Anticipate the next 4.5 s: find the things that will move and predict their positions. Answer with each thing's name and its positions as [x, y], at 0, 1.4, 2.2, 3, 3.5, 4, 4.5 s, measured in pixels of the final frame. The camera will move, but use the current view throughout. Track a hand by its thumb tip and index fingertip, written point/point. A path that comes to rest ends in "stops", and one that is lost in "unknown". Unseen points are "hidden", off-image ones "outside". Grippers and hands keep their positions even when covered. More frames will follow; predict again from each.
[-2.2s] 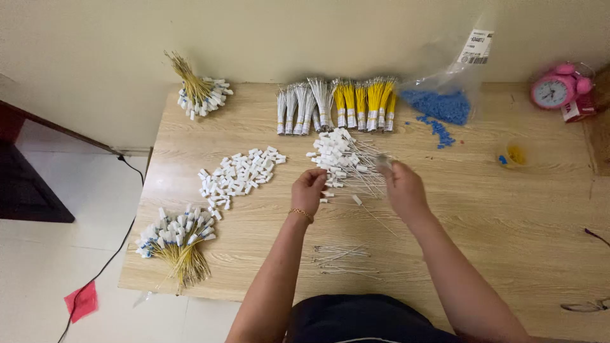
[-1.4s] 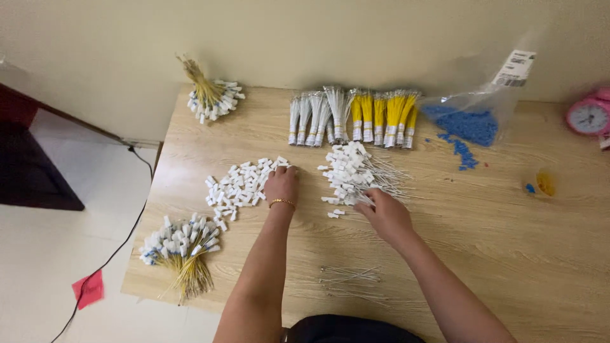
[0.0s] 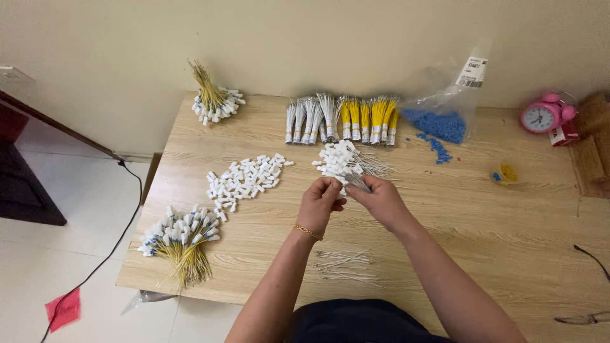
bunch of white wires: [361, 184] [368, 186] [359, 194] [339, 227] [341, 211] [345, 198] [354, 191]
white plastic connector: hidden [340, 185] [336, 189] [321, 222] [323, 206] [331, 194] [329, 209]
left hand: [337, 184]/[338, 187] [332, 187]/[335, 178] [329, 190]/[330, 182] [319, 218]/[319, 206] [325, 205]/[326, 197] [332, 195]/[333, 187] [333, 195]/[333, 187]
right hand: [347, 188]/[352, 190] [357, 191]/[362, 187] [351, 198]/[354, 193] [333, 232]/[336, 226] [335, 214]/[335, 211] [341, 201]/[343, 195] [349, 193]/[347, 195]

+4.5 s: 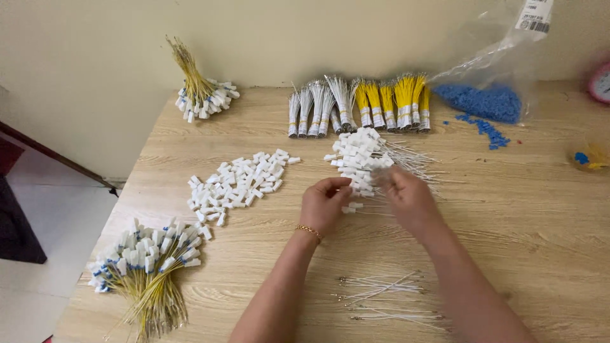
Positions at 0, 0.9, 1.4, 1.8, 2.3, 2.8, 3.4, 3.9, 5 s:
bunch of white wires: [384, 178] [384, 177] [391, 184] [391, 191] [395, 185] [394, 190] [388, 193] [383, 191] [415, 173]
white plastic connector: [294, 160] hidden hidden [361, 196] [365, 191] [361, 192] [360, 195] [362, 191] [348, 209]
left hand: [352, 194]/[351, 183] [363, 184]/[359, 167] [367, 190]/[369, 183] [366, 197]/[362, 188] [357, 193]/[360, 182] [353, 192]/[358, 184] [351, 193]/[356, 187] [354, 191]/[357, 184] [272, 166]/[271, 164]
right hand: [377, 182]/[374, 185] [374, 179]/[375, 186] [382, 189]/[384, 196] [383, 196]/[385, 199] [384, 194]/[391, 191] [381, 198]/[389, 191] [376, 201]/[380, 194] [376, 198]/[377, 192] [413, 164]/[410, 179]

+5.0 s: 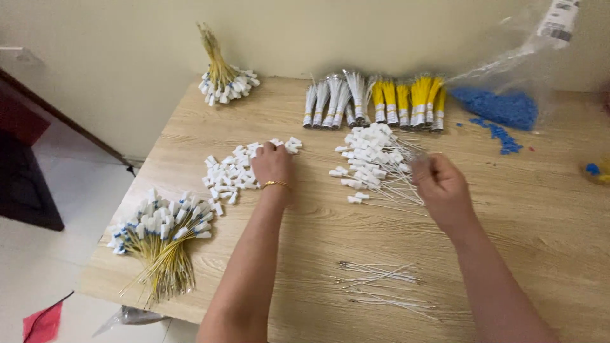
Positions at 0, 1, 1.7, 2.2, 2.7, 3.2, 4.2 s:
bunch of white wires: [421, 169] [394, 184] [394, 183] [392, 186] [385, 184] [396, 175] [392, 182]
white plastic connector: hidden hidden [362, 182] [367, 185] [366, 183] [353, 201] [353, 201]
left hand: [284, 154]/[283, 152] [367, 186]/[368, 183] [356, 179]/[361, 178] [359, 179]/[365, 180] [359, 177]/[360, 180] [352, 173]/[350, 173] [342, 181]/[348, 171]
right hand: [420, 160]/[416, 174] [383, 189]/[385, 193] [384, 194]/[388, 190] [378, 192]/[383, 189] [377, 193]/[379, 190] [386, 172]/[390, 186] [383, 189]/[385, 192]

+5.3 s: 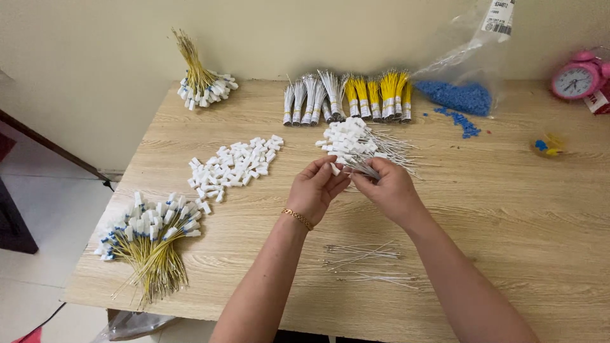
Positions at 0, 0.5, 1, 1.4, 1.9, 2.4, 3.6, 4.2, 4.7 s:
bunch of white wires: [365, 169] [368, 168] [365, 169] [363, 169] [355, 164] [396, 150] [363, 172] [355, 179] [366, 176]
white plastic connector: [335, 169] [341, 168] [345, 167] [348, 170] [339, 164] [322, 189] [322, 189] hidden hidden
left hand: [328, 165]/[334, 158] [335, 168]/[339, 158] [339, 166]/[341, 158] [341, 168]/[344, 160] [340, 167]/[341, 162] [272, 175]/[274, 169] [282, 170]/[282, 164] [338, 181]/[339, 179] [335, 181]/[340, 174]
right hand: [353, 179]/[358, 176] [355, 173]/[360, 171] [357, 174]/[360, 173] [359, 174]/[361, 168] [355, 170]/[356, 169] [392, 145]/[386, 151] [357, 176]/[357, 181] [353, 182]/[352, 189] [351, 181]/[355, 180]

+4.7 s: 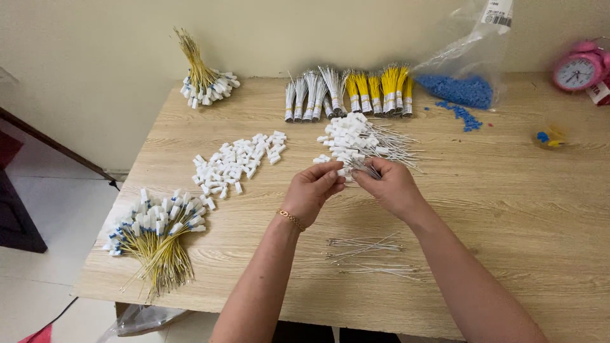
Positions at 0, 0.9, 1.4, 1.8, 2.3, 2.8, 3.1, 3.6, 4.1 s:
bunch of white wires: [366, 169] [363, 167] [357, 169] [359, 169] [356, 168] [394, 142] [372, 160] [366, 169] [365, 168]
white plastic connector: [341, 172] [341, 169] [339, 169] [339, 171] [341, 170] [324, 184] [324, 184] [324, 184] hidden
left hand: [336, 174]/[341, 167] [335, 171]/[340, 162] [332, 168]/[336, 164] [332, 170]/[335, 164] [335, 169]/[337, 164] [305, 165]/[296, 155] [276, 162]/[272, 157] [323, 169]/[320, 162] [349, 171]/[348, 170]
right hand: [352, 173]/[356, 173] [354, 174]/[356, 167] [353, 175]/[354, 170] [353, 176]/[355, 170] [353, 173]/[354, 171] [390, 139]/[383, 147] [368, 161]/[368, 168] [362, 167]/[361, 173] [361, 169]/[363, 178]

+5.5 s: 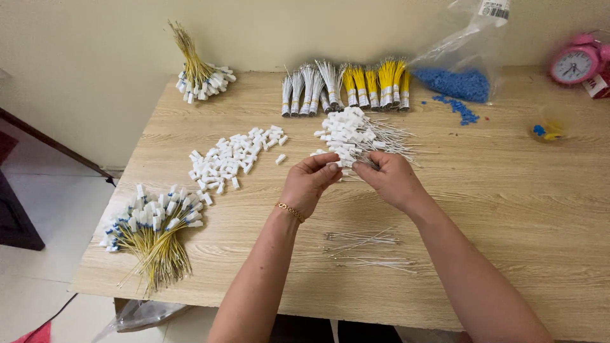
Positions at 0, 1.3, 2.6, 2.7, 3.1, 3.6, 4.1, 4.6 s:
bunch of white wires: [366, 161] [397, 130] [361, 163] [362, 164] [366, 166] [369, 166] [363, 166] [358, 165]
white plastic connector: [340, 163] [326, 166] hidden hidden hidden hidden hidden hidden
white plastic connector: [280, 159] [280, 159] hidden hidden [335, 163] [346, 165] stops
left hand: [336, 167]/[335, 157] [338, 165]/[336, 157] [340, 163]/[340, 164] [340, 163]/[341, 164] [328, 159]/[332, 154] [337, 155]/[339, 163] stops
right hand: [357, 170]/[363, 179] [390, 131]/[384, 138] [353, 165]/[353, 167] [352, 169]/[354, 169] [356, 173]/[354, 170] [357, 171]/[360, 172] [351, 171]/[355, 172] [352, 169]/[354, 175]

